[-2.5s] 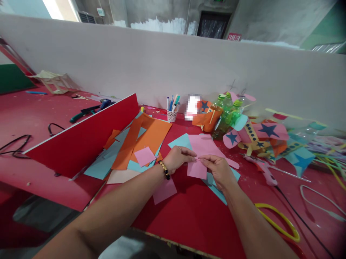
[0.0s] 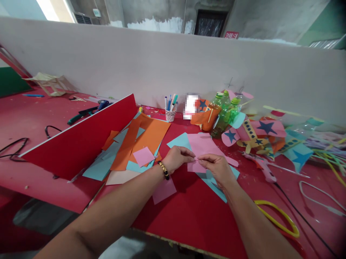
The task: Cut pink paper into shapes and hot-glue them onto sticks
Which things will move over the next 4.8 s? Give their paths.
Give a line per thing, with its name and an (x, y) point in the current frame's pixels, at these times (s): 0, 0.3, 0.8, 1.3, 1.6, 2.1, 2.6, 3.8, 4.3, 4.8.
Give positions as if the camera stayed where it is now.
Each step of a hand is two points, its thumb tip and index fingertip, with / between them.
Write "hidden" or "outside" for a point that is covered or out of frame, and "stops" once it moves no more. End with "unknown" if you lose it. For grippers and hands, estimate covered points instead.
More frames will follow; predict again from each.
yellow-handled scissors: (268, 204) (268, 204) (268, 204) (268, 204) (268, 204) (268, 204) (268, 204) (268, 204) (250, 205) (295, 224)
left hand: (198, 161)/(195, 157) (197, 161)/(194, 157) (197, 162)/(197, 158) (195, 163)/(198, 156) (195, 165)/(198, 158) (195, 164)/(197, 156) (196, 167)/(198, 160) (194, 170)/(198, 165) (195, 167)/(197, 161) (200, 173)/(201, 166)
right hand: (199, 160)/(197, 158) (198, 159)/(196, 159) (198, 161)/(197, 159) (198, 160)/(198, 158) (196, 162)/(197, 158) (195, 163)/(195, 163) (195, 167)/(196, 168) (200, 164)/(205, 168) (246, 203)/(244, 191) (286, 225)/(287, 215)

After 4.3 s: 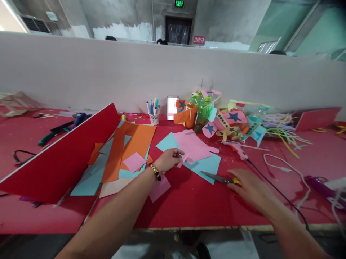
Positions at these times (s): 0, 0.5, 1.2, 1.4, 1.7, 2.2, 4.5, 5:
small pink paper piece: (183, 159) (187, 162) (185, 178) (186, 178) (188, 173) (183, 182) hidden (180, 172)
yellow-handled scissors: (230, 181) (263, 187) stops
large pink paper sheet: (192, 145) (192, 145) (192, 145) (192, 145) (192, 145) (192, 145) (164, 138) (165, 137)
light blue paper sheet: (199, 165) (199, 165) (199, 165) (199, 165) (199, 165) (199, 165) (171, 146) (178, 143)
rounded pink paper cutout: (214, 150) (214, 150) (214, 150) (214, 150) (214, 150) (214, 150) (179, 129) (179, 131)
left hand: (184, 161)/(185, 156) (188, 165)/(188, 159) (178, 183)/(185, 176) (182, 182)/(187, 176) (187, 180)/(187, 175) (175, 182)/(181, 184) unknown
right hand: (228, 181)/(226, 172) (257, 189)/(257, 182) (192, 178)/(187, 183) (193, 179)/(189, 183) (194, 179)/(190, 183) (187, 178)/(189, 182) (173, 146)/(170, 136) (240, 153)/(243, 155)

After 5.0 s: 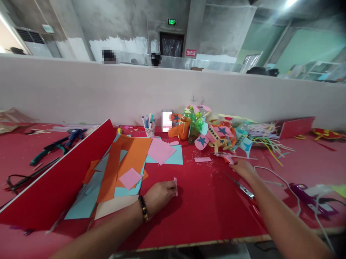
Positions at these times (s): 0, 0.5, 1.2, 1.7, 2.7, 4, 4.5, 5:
small pink paper piece: (176, 186) (176, 180) (177, 172) stops
pink hot glue gun: (229, 159) (231, 161) (200, 156) (197, 163) (194, 163) (193, 168) (194, 170) (197, 171)
right hand: (231, 164)/(234, 165) (230, 171)/(229, 168) (197, 164)/(199, 162) (193, 168)/(195, 173) (190, 169)/(193, 172) (192, 172)/(193, 174) (194, 175)/(191, 174) (197, 175)/(196, 177)

